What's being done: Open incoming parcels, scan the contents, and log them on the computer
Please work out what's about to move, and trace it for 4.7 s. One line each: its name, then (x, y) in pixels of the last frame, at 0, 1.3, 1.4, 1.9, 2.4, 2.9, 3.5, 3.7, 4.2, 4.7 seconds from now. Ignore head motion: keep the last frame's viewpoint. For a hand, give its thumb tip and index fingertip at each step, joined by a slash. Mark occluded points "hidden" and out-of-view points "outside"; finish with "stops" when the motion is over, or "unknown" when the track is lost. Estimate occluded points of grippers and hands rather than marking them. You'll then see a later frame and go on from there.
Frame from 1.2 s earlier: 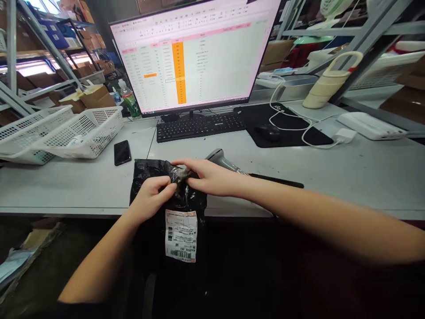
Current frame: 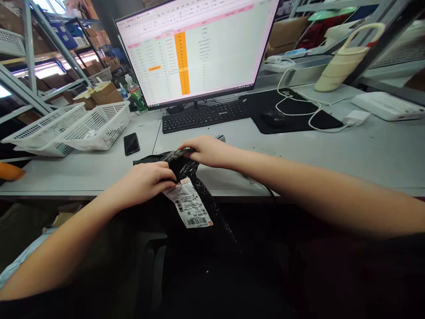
black plastic parcel with white label: (186, 199) (179, 167) (187, 160) (181, 176) (183, 177) (175, 170) (174, 167) (175, 166) (172, 165) (178, 166)
black utility knife: (278, 164) (278, 164) (278, 164) (278, 164) (278, 164) (278, 164) (266, 157) (236, 176) (222, 181) (208, 189)
left hand: (172, 184)/(174, 186) (149, 139)/(146, 146) (144, 136)/(140, 147) (202, 156)/(196, 149) (207, 222)/(210, 174) (161, 202)/(168, 192) (174, 197)/(179, 190) (169, 201)/(169, 195) (158, 196)/(164, 197) (166, 207)/(173, 201)
right hand: (186, 154)/(176, 153) (215, 141)/(208, 127) (222, 130)/(213, 115) (217, 151)/(213, 148) (215, 176)/(208, 182) (267, 161)/(261, 152) (266, 163)/(257, 156) (240, 182)/(229, 172) (216, 184)/(210, 178) (204, 194)/(199, 178)

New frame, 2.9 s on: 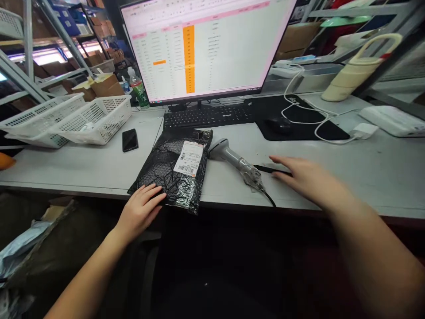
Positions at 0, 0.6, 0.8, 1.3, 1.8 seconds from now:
black utility knife: (275, 171) (272, 165) (238, 182) (224, 186) (208, 193)
left hand: (157, 203)/(166, 194) (171, 199)/(177, 192) (165, 202)/(166, 197) (154, 197)/(161, 199) (162, 209)/(169, 203)
right hand: (272, 169)/(266, 158) (273, 171)/(263, 162) (243, 189)/(231, 177) (217, 190)/(210, 182) (203, 198)/(198, 181)

